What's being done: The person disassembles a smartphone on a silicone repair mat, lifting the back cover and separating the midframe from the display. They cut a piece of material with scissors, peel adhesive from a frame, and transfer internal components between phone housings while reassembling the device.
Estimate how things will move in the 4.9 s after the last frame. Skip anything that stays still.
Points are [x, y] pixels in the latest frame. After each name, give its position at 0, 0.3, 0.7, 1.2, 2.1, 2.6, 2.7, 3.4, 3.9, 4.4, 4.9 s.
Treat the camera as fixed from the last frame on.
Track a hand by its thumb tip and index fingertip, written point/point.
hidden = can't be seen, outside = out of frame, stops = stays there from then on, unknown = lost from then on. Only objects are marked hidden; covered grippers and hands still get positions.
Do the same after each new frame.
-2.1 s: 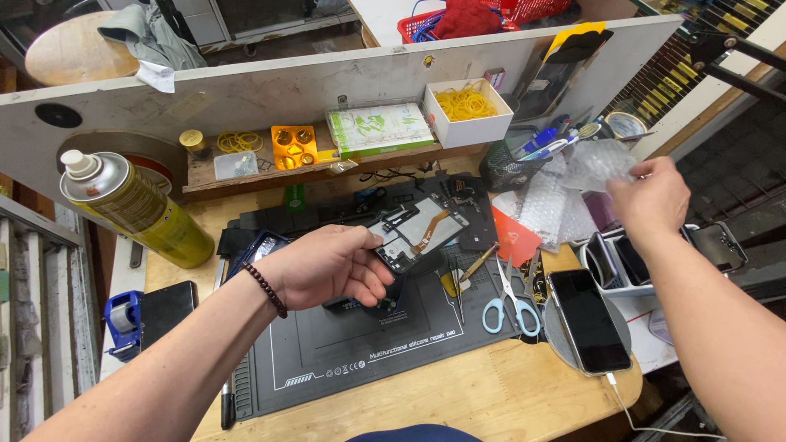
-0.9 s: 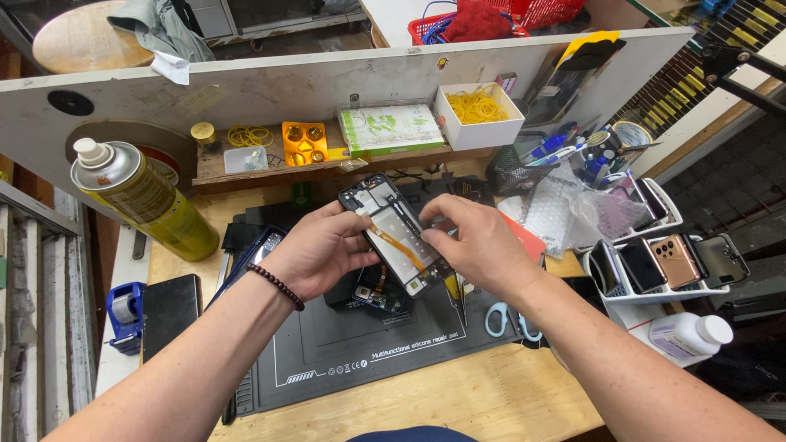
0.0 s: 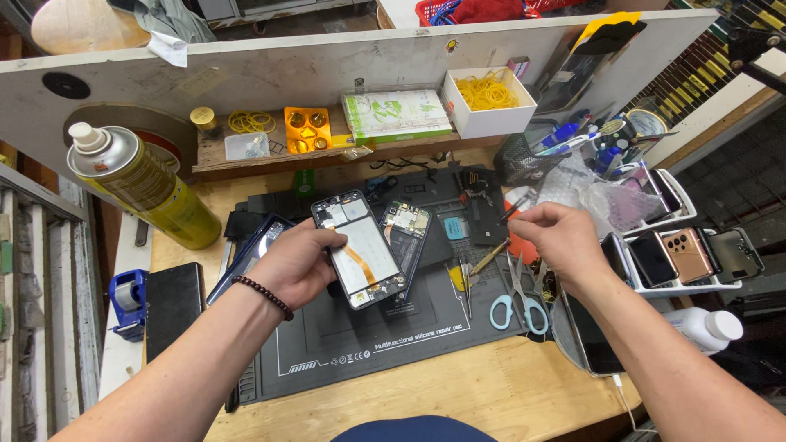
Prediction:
phone display assembly with orange flex cable: [359, 248] [349, 245] [342, 249] [336, 250] [355, 247] [378, 233] [380, 233] [393, 216] [400, 234] [401, 232] [398, 227]
narrow black strip with clear film: [516, 206] [522, 211] [510, 224] [508, 254] [529, 208] [520, 235] [522, 234] [534, 230] stops
left hand: [342, 235]/[346, 219] [333, 233]/[334, 218] [324, 236]/[327, 221] [319, 237]/[323, 223] [337, 233]/[342, 217] [354, 232]/[372, 205] [356, 232]/[375, 202] [367, 207]/[384, 191] [378, 215]/[396, 206] [380, 216]/[399, 207] [375, 210]/[397, 201]
right hand: [511, 224]/[514, 223] [537, 213]/[535, 210] [525, 219]/[515, 216] [532, 251]/[527, 251] [544, 226]/[544, 223] [539, 234]/[538, 226] [536, 230]/[543, 220] [420, 226]/[405, 226] [397, 216]/[392, 191] [389, 214]/[395, 209] [407, 220]/[409, 216]

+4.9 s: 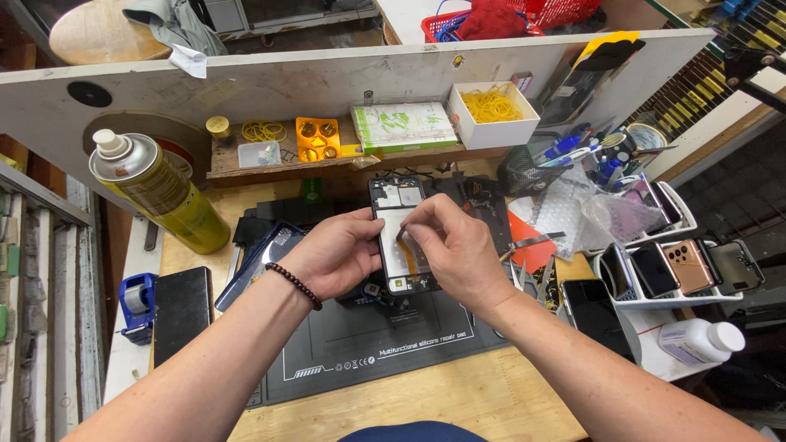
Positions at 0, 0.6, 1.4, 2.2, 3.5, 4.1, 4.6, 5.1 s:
phone display assembly with orange flex cable: [404, 235] [386, 239] [334, 253] [396, 230] [464, 230] [468, 230] [467, 221] [514, 220]
opened blue phone body with battery and circuit board: [375, 287] [375, 287] [375, 287] [375, 287] [375, 287] [375, 287] [375, 287] [402, 258]
left hand: [382, 217]/[403, 209] [365, 223]/[383, 214] [323, 236]/[338, 225] [398, 250]/[403, 218] [382, 225]/[390, 213] [390, 233]/[397, 224] [441, 273]/[419, 278] [396, 263]/[370, 239]
right hand: [413, 227]/[416, 224] [414, 245]/[413, 234] [429, 269]/[427, 277] [409, 232]/[398, 236] [458, 198]/[433, 189] [462, 197]/[438, 192] [459, 190]/[435, 186] [512, 216]/[501, 211]

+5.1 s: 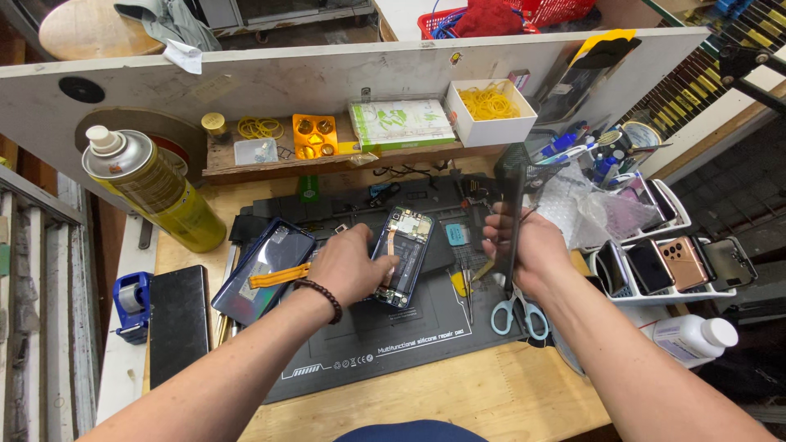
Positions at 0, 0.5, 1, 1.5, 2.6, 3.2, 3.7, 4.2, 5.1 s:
phone display assembly with orange flex cable: [511, 219] [443, 254] [425, 252] stops
opened blue phone body with battery and circuit board: [400, 257] [374, 254] [367, 256] stops
left hand: [394, 261]/[367, 237] [389, 283]/[347, 234] [358, 268]/[339, 237] [357, 268]/[338, 234] [359, 267]/[338, 241] [345, 288]/[332, 287] [345, 288]/[332, 290] [346, 287]/[333, 291] [343, 287]/[329, 281]
right hand: [510, 215]/[499, 209] [467, 238]/[465, 236] [449, 234]/[450, 238] [442, 237]/[446, 233] stops

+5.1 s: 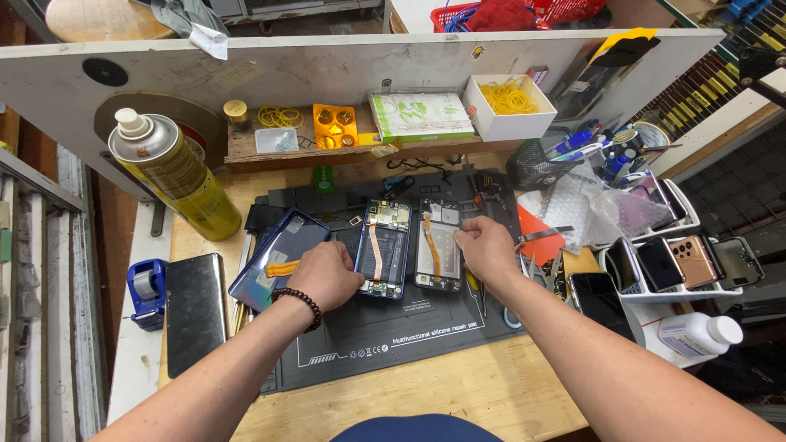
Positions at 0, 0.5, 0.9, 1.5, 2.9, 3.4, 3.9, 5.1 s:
left hand: [359, 278]/[345, 271] [371, 261]/[362, 240] [395, 279]/[381, 233] [395, 278]/[379, 234] [357, 262]/[342, 254] [385, 241]/[373, 206] [384, 259]/[371, 246] [387, 255]/[381, 239]
right hand: [455, 234]/[459, 232] [455, 233]/[459, 231] [423, 223]/[423, 216] [420, 223]/[414, 217] [456, 242]/[467, 238] [412, 230]/[411, 217] [402, 237]/[406, 222] [397, 245]/[405, 234]

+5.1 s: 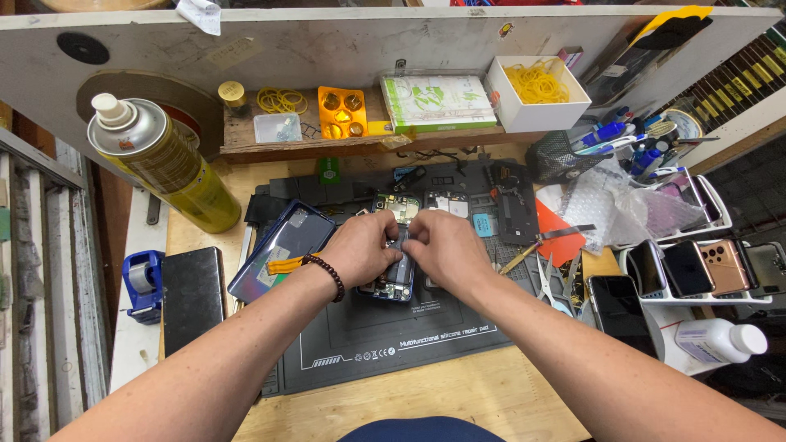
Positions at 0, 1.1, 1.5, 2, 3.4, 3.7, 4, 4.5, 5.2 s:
left hand: [396, 257]/[390, 238] [393, 256]/[387, 241] [392, 255]/[387, 241] [392, 254]/[387, 241] [393, 261]/[408, 251] [392, 259]/[407, 251] [391, 265]/[400, 267] [413, 260]/[388, 269] [410, 261]/[386, 266]
right hand: [408, 247]/[416, 235] [410, 273]/[411, 261] [415, 227]/[417, 193] [415, 231]/[414, 190] [438, 238]/[432, 228] [430, 231]/[426, 219] [528, 218]/[529, 216] [577, 258]/[587, 261] [555, 251]/[556, 248]

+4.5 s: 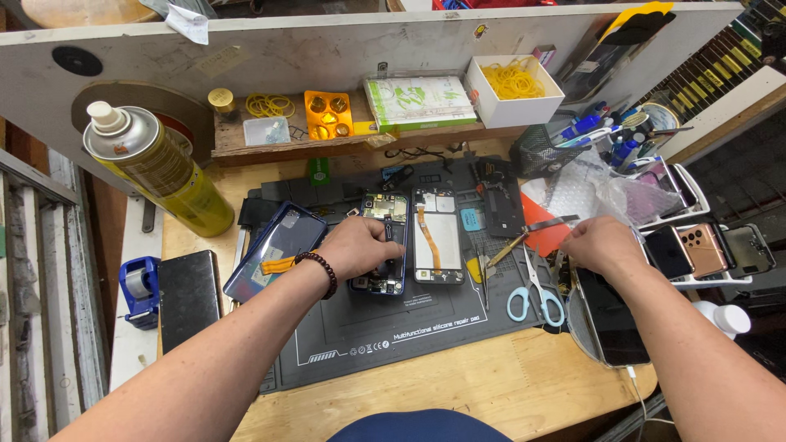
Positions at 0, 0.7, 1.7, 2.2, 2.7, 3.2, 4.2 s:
left hand: [403, 252]/[379, 262] [401, 253]/[377, 259] [393, 251]/[383, 232] [397, 254]/[377, 234] [401, 266]/[377, 231] [400, 284]/[379, 239] [400, 287]/[379, 249]
right hand: [563, 246]/[574, 248] [541, 240]/[542, 237] [443, 218]/[446, 215] [413, 220]/[419, 222] [417, 234]/[425, 231] [422, 233]/[431, 228] [417, 238]/[420, 229]

